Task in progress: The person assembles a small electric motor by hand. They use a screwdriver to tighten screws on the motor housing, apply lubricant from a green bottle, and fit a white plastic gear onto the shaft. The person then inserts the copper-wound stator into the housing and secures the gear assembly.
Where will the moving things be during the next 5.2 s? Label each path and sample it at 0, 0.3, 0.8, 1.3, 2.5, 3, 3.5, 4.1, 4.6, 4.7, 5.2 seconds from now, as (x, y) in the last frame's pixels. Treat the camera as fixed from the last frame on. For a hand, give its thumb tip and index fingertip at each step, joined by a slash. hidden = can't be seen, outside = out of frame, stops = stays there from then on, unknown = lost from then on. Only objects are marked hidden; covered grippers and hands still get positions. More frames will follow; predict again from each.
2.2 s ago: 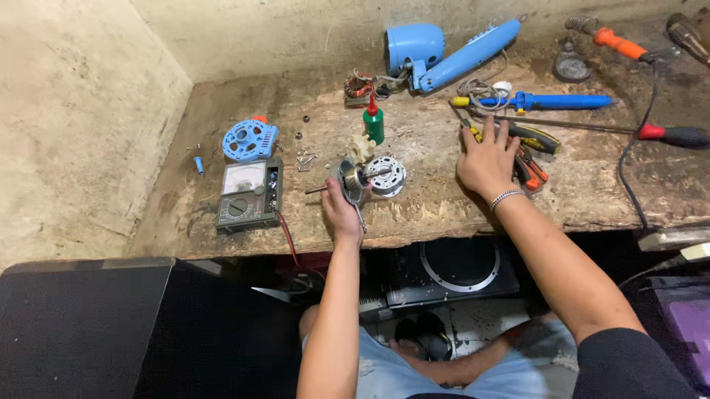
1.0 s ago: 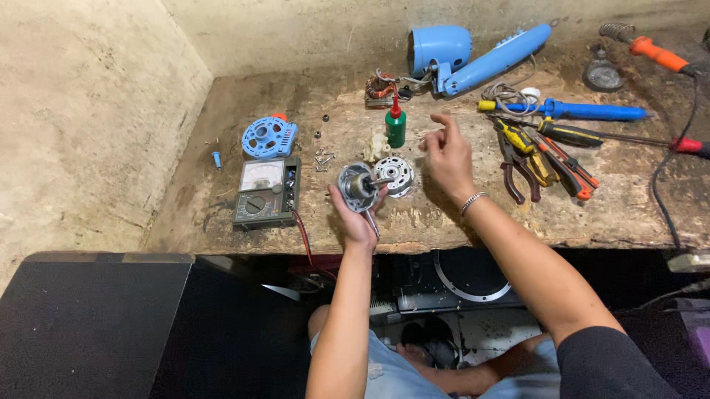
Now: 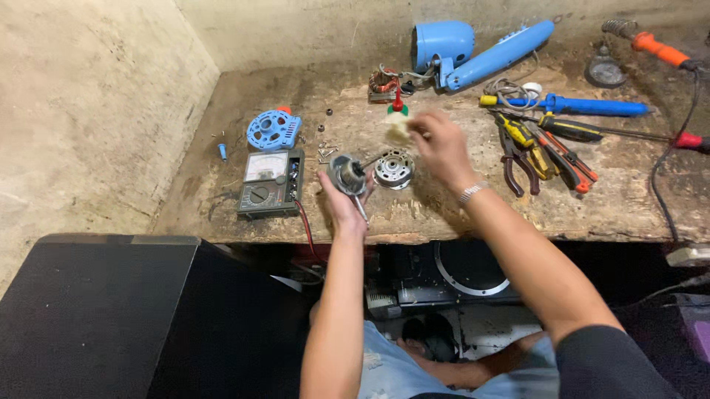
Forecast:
round perforated silver motor cover: (394, 168) (394, 168) (394, 168) (412, 165) (439, 184) (441, 188) (449, 187) (442, 191) stops
white plastic gearbox: (398, 129) (452, 158) (446, 174) (444, 168) (480, 168) (481, 167) (486, 164) (467, 176) (449, 182) stops
left hand: (318, 171)/(346, 170) (359, 166)/(336, 174) (351, 167)/(329, 162) (419, 180)/(401, 144) (447, 207)/(415, 161) (445, 214)/(420, 159) (443, 202)/(433, 165) (454, 212)/(420, 170) (448, 214)/(432, 170) (448, 214)/(430, 168) (446, 213)/(428, 163)
right hand: (409, 133)/(408, 125) (463, 156)/(462, 156) (453, 186)/(457, 168) (445, 189)/(453, 153) (471, 178)/(492, 153) (470, 178)/(495, 153) (476, 174)/(503, 150) (458, 186)/(474, 156) (450, 194)/(456, 165) (450, 193)/(456, 163) (452, 198)/(461, 154)

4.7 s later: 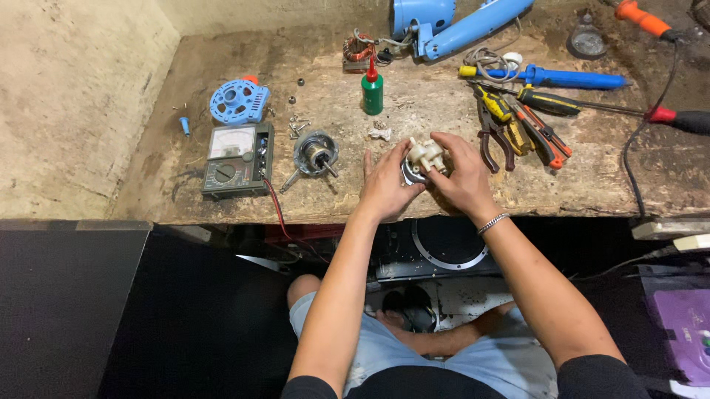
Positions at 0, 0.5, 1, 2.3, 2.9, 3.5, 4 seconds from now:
round perforated silver motor cover: (415, 170) (415, 170) (427, 169) (428, 177) stops
left hand: (424, 189)/(406, 141) (422, 188)/(404, 136) (436, 176)/(420, 135) (418, 173)/(417, 144) (415, 178)/(417, 144) (413, 182)/(407, 142) (410, 178)/(411, 150)
right hand: (426, 167)/(431, 135) (427, 173)/(436, 126) (459, 166)/(452, 128) (446, 168)/(443, 166) (445, 172)/(441, 170) stops

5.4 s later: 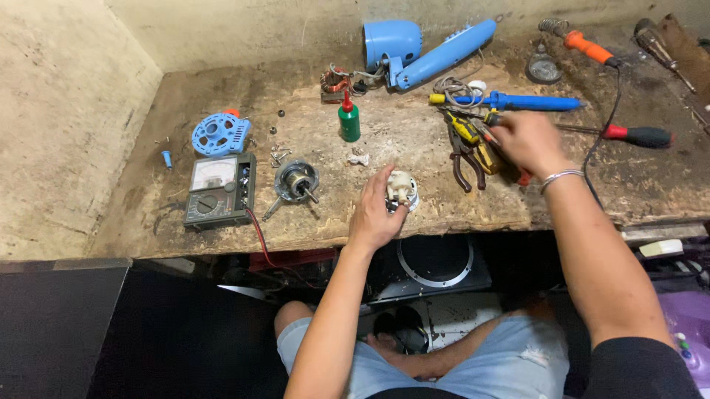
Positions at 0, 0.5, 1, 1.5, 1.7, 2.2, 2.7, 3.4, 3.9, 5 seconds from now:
round perforated silver motor cover: (402, 195) (400, 196) (382, 187) (377, 181) (377, 182) (377, 182) (378, 183) (379, 183) (381, 182) (387, 189)
white plastic gearbox: (399, 186) (397, 186) (377, 177) (372, 171) (372, 171) (372, 171) (372, 171) (373, 172) (373, 169) hidden
small yellow and black screwdriver: (464, 129) (463, 108) (416, 149) (393, 151) (394, 150) (398, 149) (398, 154) (390, 159) (392, 164) hidden
left hand: (407, 206)/(394, 164) (406, 209)/(383, 164) (392, 197)/(362, 157) (385, 191)/(358, 153) (385, 192)/(357, 153) (386, 193)/(358, 154) (386, 193)/(358, 154) (389, 192)/(360, 153) (389, 192)/(359, 155) (395, 159)/(384, 159)
right hand: (493, 131)/(497, 129) (467, 102)/(475, 90) (422, 129)/(415, 108) (394, 130)/(386, 108) (397, 127)/(389, 107) (403, 128)/(397, 112) (400, 135)/(400, 125) (380, 125)/(382, 120) (376, 122)/(392, 128) (371, 142)/(380, 117)

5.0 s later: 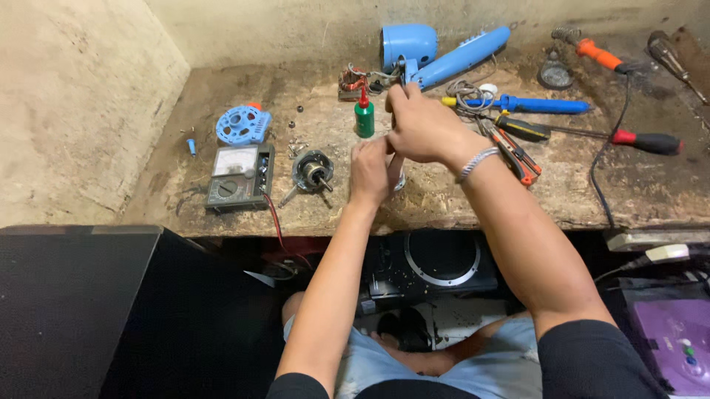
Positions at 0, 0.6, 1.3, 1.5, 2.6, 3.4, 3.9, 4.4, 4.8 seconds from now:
round perforated silver motor cover: (397, 182) (396, 182) (395, 182) (396, 182) (397, 180) (390, 174) (386, 172) (383, 172) (380, 176)
small yellow and black screwdriver: hidden (404, 115) hidden hidden (399, 138) (403, 130) (452, 119) (462, 126) (462, 126)
green oil bottle with red nozzle: (364, 116) (364, 116) (364, 116) (364, 116) (364, 116) (364, 116) (364, 116) (364, 116) (343, 95)
left hand: (406, 153)/(396, 152) (415, 137)/(397, 137) (407, 141)/(395, 136) (410, 143)/(401, 135) (392, 160)/(392, 153) (402, 175)/(378, 142) (402, 180)/(359, 142) (394, 186)/(350, 150) (388, 190)/(355, 149)
right hand: (385, 133)/(394, 111) (395, 117)/(418, 113) (393, 117)/(411, 120) (400, 121)/(401, 113) (390, 84)/(391, 127) (396, 108)/(391, 87) (454, 131)/(456, 129) (375, 143)/(383, 122) (333, 104)/(344, 83)

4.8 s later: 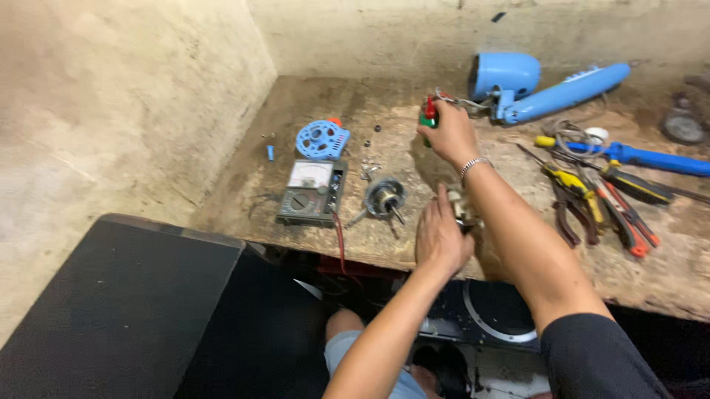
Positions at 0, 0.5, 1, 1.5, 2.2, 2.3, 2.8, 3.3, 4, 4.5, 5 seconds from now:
metal motor housing with rotor and shaft: (384, 197) (384, 197) (384, 197) (384, 197) (385, 189) (385, 188) (384, 190) (391, 177) (402, 177) (420, 187) (428, 191)
round perforated silver motor cover: (463, 218) (456, 206) (471, 215) (517, 189) (517, 189) (517, 189) (517, 189) (517, 189) hidden hidden hidden
white plastic gearbox: (457, 205) (451, 195) (470, 201) (518, 178) (518, 178) (518, 178) (518, 178) (518, 178) hidden hidden hidden
green oil bottle with red nozzle: (428, 122) (382, 135) stops
copper-wound stator: (438, 111) (438, 111) (438, 111) (438, 111) (432, 109) (432, 109) (495, 23) (512, 44) (471, 167) (458, 180) (451, 192)
long blue plastic fan arm: (565, 94) (565, 94) (565, 94) (565, 94) (565, 94) (565, 94) (581, 79) (539, 102) (487, 116) (483, 121) (488, 136)
blue plastic fan motor shell: (505, 75) (505, 75) (505, 75) (505, 75) (505, 75) (505, 75) (492, 77) (469, 74) (452, 83) stops
left hand: (469, 234)/(439, 185) (465, 225)/(433, 188) (471, 238)/(432, 182) (389, 184)/(366, 165) (401, 187)/(373, 170) (402, 187)/(378, 175) (399, 183)/(381, 182) (380, 162)/(395, 164) (374, 169)/(390, 164) (398, 173)/(413, 172) (409, 179)/(433, 175)
right hand: (416, 130)/(431, 110) (384, 141)/(402, 93) (462, 209)/(457, 189) (482, 148)/(490, 120) (431, 127)/(434, 80) (431, 122)/(433, 81) (479, 54)/outside (500, 91)/outside (473, 193)/(481, 112) (459, 210)/(464, 125) (464, 217)/(450, 139)

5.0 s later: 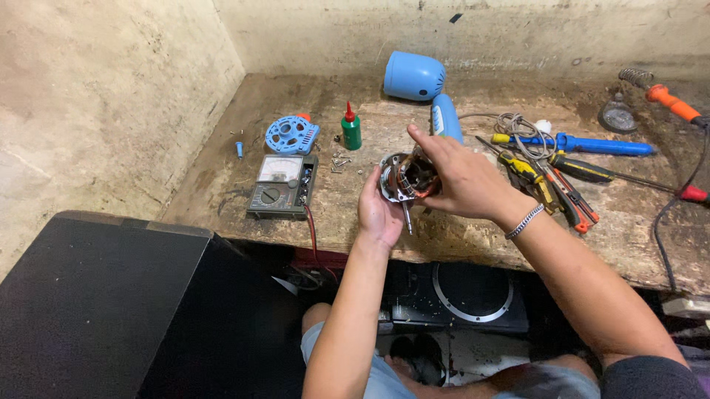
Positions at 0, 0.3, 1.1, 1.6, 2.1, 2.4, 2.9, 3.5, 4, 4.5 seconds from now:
metal motor housing with rotor and shaft: (395, 180) (393, 181) (396, 182) (400, 184) (407, 183) (409, 188) (408, 196) (394, 210) (423, 227) (424, 225)
copper-wound stator: (415, 176) (410, 178) (408, 180) (414, 181) (423, 178) (419, 182) (411, 186) (395, 201) (425, 215) (425, 211)
left hand: (376, 167)/(399, 163) (376, 165)/(395, 161) (379, 165)/(402, 163) (382, 161)/(415, 161) (391, 160)/(425, 160) (393, 158)/(420, 161) (393, 162)/(417, 172) (376, 175)/(404, 189) (404, 191)/(444, 210) (402, 191)/(427, 203)
right hand: (428, 200)/(410, 125) (414, 203)/(408, 132) (414, 207)/(405, 133) (418, 203)/(414, 134) (426, 201)/(421, 133) (418, 211)/(426, 126) (443, 156)/(445, 148) (427, 187)/(417, 170) (414, 155)/(410, 123) (463, 180)/(445, 161)

